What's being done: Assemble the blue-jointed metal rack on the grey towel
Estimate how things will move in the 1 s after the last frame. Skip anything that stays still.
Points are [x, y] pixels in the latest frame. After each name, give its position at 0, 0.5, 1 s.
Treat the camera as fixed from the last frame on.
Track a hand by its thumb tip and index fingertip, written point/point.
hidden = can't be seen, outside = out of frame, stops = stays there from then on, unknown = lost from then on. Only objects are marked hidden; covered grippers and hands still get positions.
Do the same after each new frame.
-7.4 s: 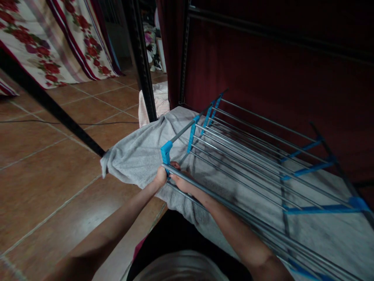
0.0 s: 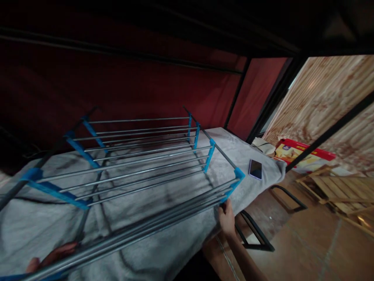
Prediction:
right hand: [220, 208]/[221, 198] [217, 208]/[221, 206] unknown

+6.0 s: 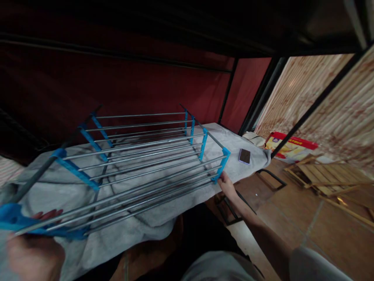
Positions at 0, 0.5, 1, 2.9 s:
blue-jointed metal rack: [149, 160] [146, 168] [149, 167] [147, 164]
right hand: [218, 180]/[216, 173] [199, 173]/[194, 164] [122, 200]/[109, 199] [116, 198]/[111, 196]

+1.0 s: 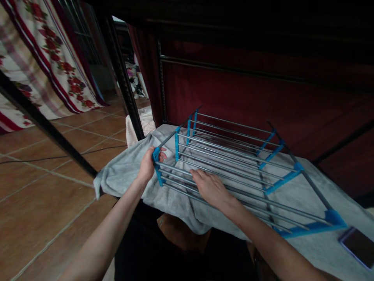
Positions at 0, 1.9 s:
left hand: [153, 147]/[164, 151] [171, 146]/[171, 155]

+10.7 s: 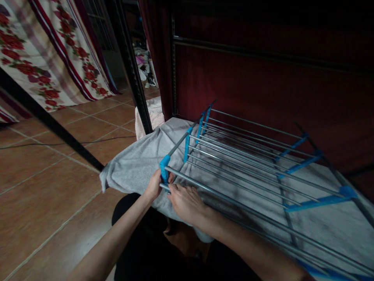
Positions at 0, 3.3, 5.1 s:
blue-jointed metal rack: [240, 176] [238, 168] [237, 168]
left hand: [168, 168]/[170, 178] [169, 164]/[170, 177] [160, 161]/[171, 173]
right hand: [171, 196]/[171, 190] [172, 188]/[167, 178] [172, 183]/[169, 178]

